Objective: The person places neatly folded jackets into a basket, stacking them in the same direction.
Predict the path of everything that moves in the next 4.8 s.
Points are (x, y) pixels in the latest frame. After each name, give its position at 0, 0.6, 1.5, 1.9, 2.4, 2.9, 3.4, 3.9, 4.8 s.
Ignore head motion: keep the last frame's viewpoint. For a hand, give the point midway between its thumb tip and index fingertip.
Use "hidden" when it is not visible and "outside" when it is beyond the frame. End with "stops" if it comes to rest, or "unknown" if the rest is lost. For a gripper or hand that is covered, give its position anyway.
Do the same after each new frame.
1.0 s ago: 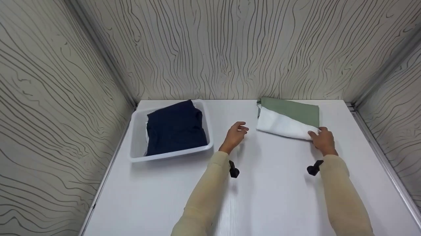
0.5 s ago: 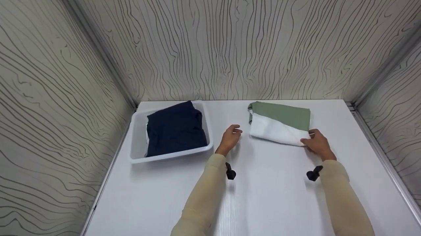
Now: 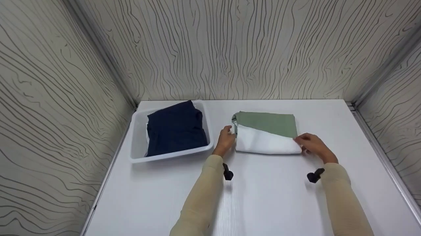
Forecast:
folded green and white jacket: (266, 133) (263, 135) (258, 142) (259, 141) (259, 145) (260, 145) (262, 138) (257, 131) (235, 124)
left hand: (238, 135) (240, 138) (242, 140) (236, 134) (246, 143) (245, 144) (247, 136) (241, 129) (219, 123)
right hand: (301, 143) (298, 136) (288, 138) (283, 138) (280, 142) (281, 142) (286, 136) (282, 129) (260, 119)

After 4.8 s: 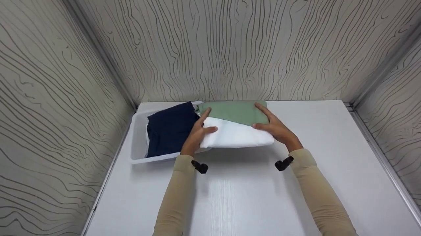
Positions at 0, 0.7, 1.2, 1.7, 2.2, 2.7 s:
folded green and white jacket: (235, 125) (213, 123) (197, 122) (185, 123) (178, 126) (176, 128)
left hand: (219, 124) (197, 123) (182, 123) (171, 125) (163, 129) (160, 133)

